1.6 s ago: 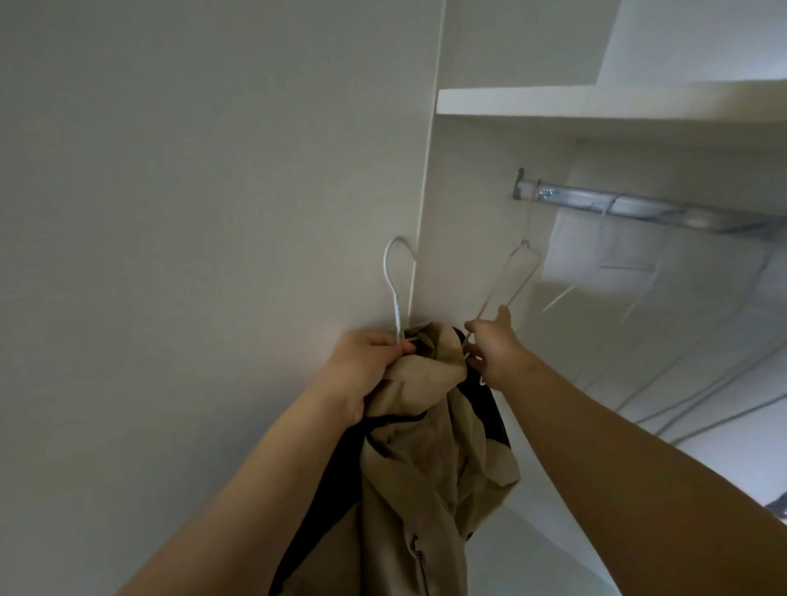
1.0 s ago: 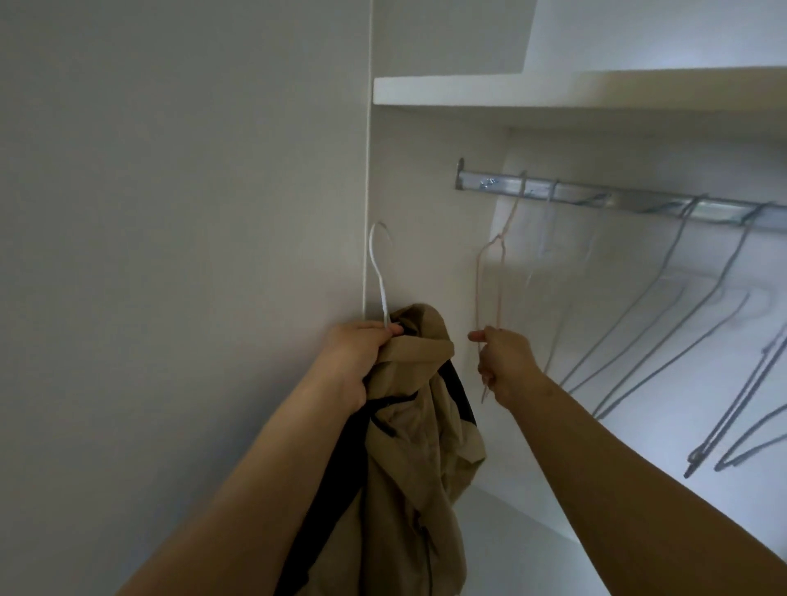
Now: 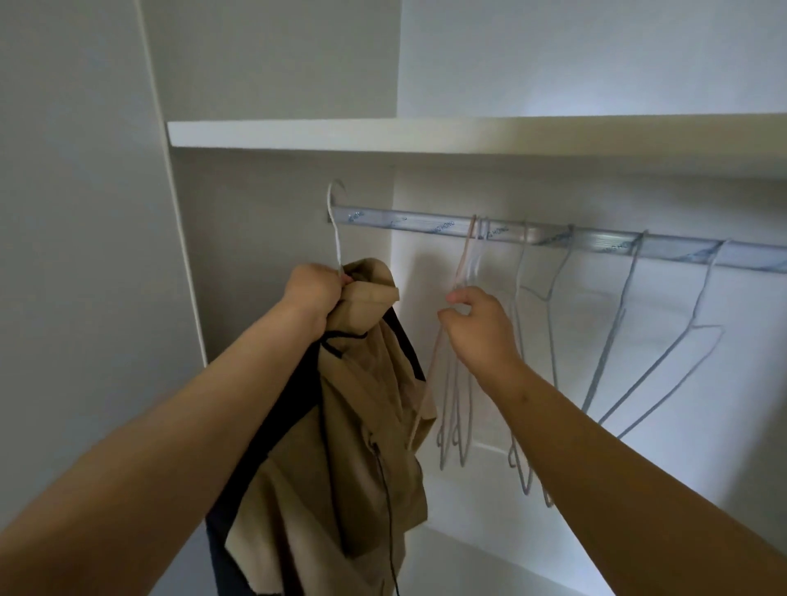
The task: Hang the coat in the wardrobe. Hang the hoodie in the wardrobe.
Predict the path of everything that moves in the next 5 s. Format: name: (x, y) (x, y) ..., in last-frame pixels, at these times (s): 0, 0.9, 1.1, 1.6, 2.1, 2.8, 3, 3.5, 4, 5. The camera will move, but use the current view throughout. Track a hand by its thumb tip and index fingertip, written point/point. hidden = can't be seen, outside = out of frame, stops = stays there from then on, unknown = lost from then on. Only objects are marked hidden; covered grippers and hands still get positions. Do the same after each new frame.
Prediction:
tan and black coat on a white hanger: (338, 436) (352, 390) (354, 394) (345, 414) (345, 414) (345, 414) hidden hidden hidden hidden
pink hanger: (448, 332) (466, 351) (466, 351) (466, 351) (466, 351) hidden hidden hidden hidden hidden
left hand: (347, 275)/(350, 282) (340, 269)/(340, 273) (339, 276)/(340, 269) (370, 426)/(376, 425) outside unknown
right hand: (441, 306)/(441, 291) (408, 278)/(403, 273) (409, 292)/(412, 276) (396, 461)/(391, 459) outside unknown

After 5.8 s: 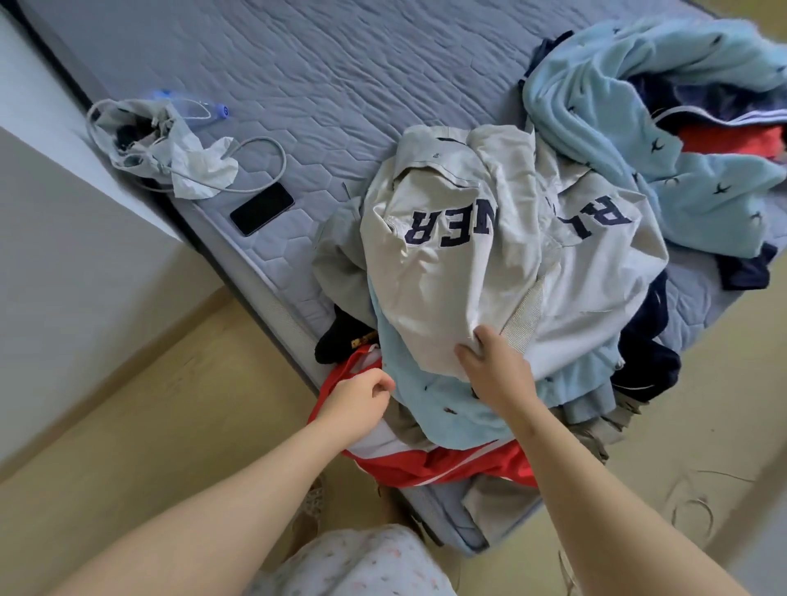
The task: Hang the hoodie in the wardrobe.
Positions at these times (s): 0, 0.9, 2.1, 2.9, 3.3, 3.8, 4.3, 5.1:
off-white lettered hoodie jacket: (504, 252) (297, 273) (457, 329) (463, 308) (346, 137) outside (356, 314) (396, 368)

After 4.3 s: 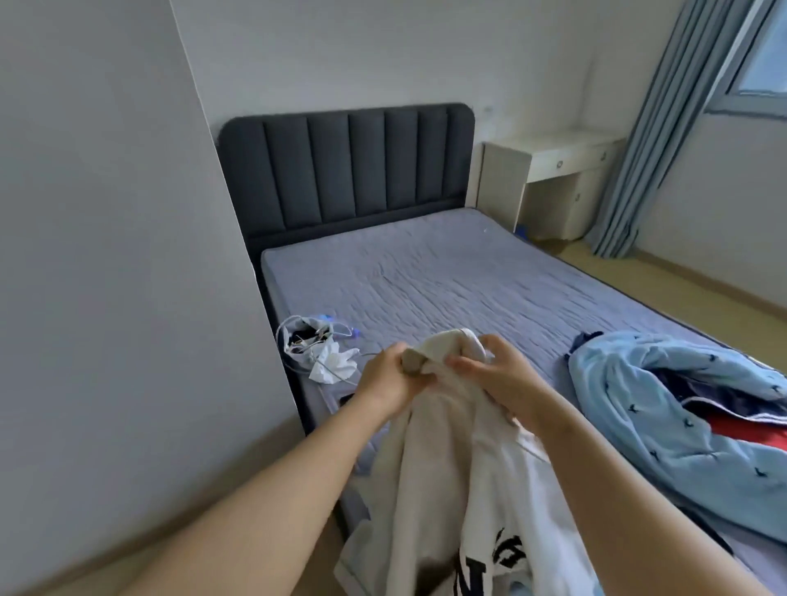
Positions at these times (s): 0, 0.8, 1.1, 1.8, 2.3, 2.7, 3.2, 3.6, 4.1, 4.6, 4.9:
off-white lettered hoodie jacket: (455, 479) (473, 534) (464, 451) (447, 467) (433, 453) (403, 523) outside outside hidden hidden hidden
left hand: (436, 372)/(419, 367) (403, 430)/(414, 415) (406, 325)/(407, 296) (360, 326)/(364, 308) (361, 315)/(352, 290) (324, 415)/(324, 404) outside unknown
right hand: (441, 353)/(454, 349) (485, 431)/(486, 426) (518, 295)/(507, 325) (482, 367)/(473, 376) (500, 306)/(488, 334) (417, 411)/(416, 421) (98, 460)/(85, 464) outside unknown

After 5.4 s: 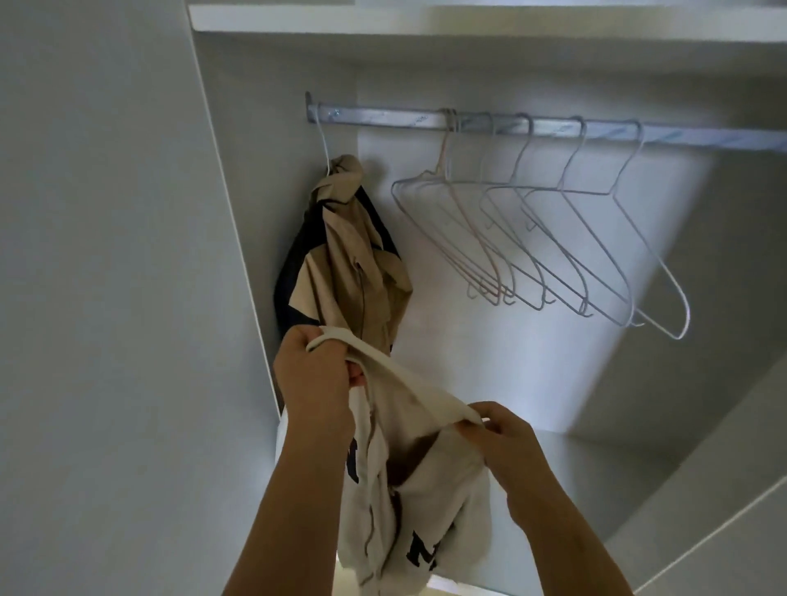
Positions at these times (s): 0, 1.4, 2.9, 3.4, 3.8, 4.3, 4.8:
pink hanger: (449, 234) (439, 194) (476, 385) (491, 404) (546, 436) (537, 427) (518, 409)
off-white lettered hoodie jacket: (412, 473) (404, 321) (374, 456) (400, 468) (412, 470) (428, 473) (437, 455)
left hand: (328, 349)/(333, 342) (332, 233)/(340, 220) (319, 315)/(325, 314) (364, 326)/(372, 335) unknown
right hand: (457, 421)/(451, 418) (466, 223)/(461, 208) (504, 343)/(485, 348) (494, 360)/(483, 353) (539, 395)/(530, 392) (509, 384)/(504, 388) (505, 353)/(505, 357)

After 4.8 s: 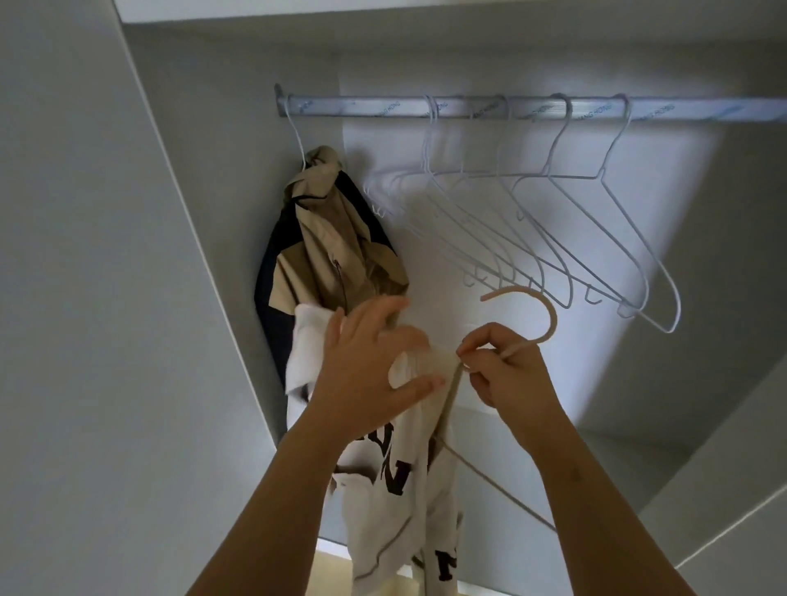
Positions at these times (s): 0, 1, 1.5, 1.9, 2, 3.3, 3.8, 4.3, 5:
pink hanger: (473, 412) (423, 295) (408, 312) (363, 325) (360, 326) (363, 371) (398, 388) (398, 390) (372, 361)
off-white lettered hoodie jacket: (387, 461) (364, 439) (343, 432) (331, 440) (341, 444) (388, 464) (392, 471) (389, 473) (375, 468)
left hand: (443, 377)/(429, 348) (367, 280)/(361, 301) (353, 281)/(354, 286) (313, 301)/(318, 300) (308, 305)/(315, 303) (320, 360)/(307, 362) (380, 353)/(353, 387) (370, 346)/(352, 374) (344, 323)/(316, 352)
right hand: (466, 352)/(462, 356) (404, 388)/(390, 384) (389, 402)/(378, 416) unknown

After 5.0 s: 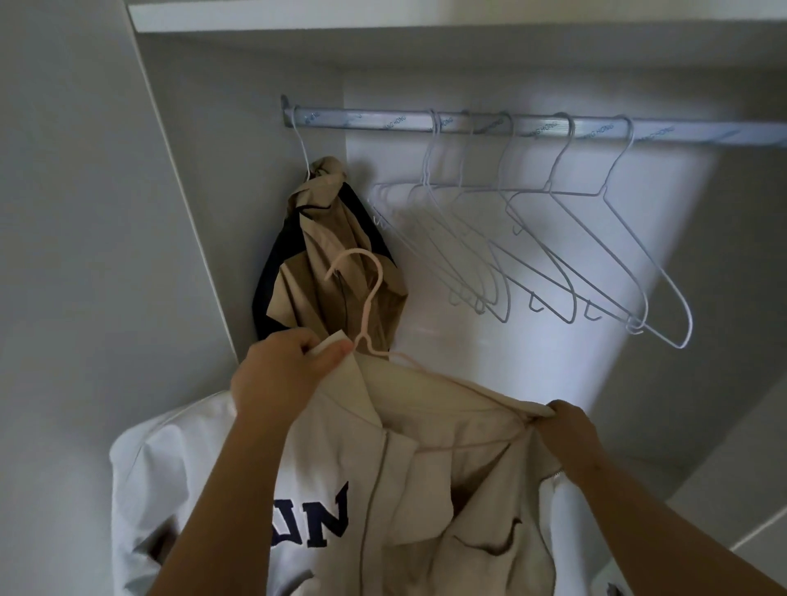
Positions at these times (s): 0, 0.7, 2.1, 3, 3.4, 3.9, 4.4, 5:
pink hanger: (375, 375) (444, 353) (460, 326) (465, 331) (485, 349) (457, 338) (404, 210) (366, 145)
off-white lettered hoodie jacket: (375, 485) (428, 505) (414, 489) (431, 470) (465, 502) (483, 477) (421, 326) (368, 258)
left hand: (347, 336)/(318, 365) (423, 367)/(405, 386) (359, 377)/(358, 366) (418, 323)/(406, 363) (390, 353)/(408, 356) (379, 373)/(400, 368) (351, 245)/(361, 244) (330, 185)/(338, 182)
right hand: (546, 421)/(538, 424) (478, 354)/(479, 360) (507, 320)/(494, 365) (480, 323)/(501, 376) (508, 359)/(521, 407) (480, 387)/(476, 400) (414, 254)/(406, 259) (373, 176)/(367, 183)

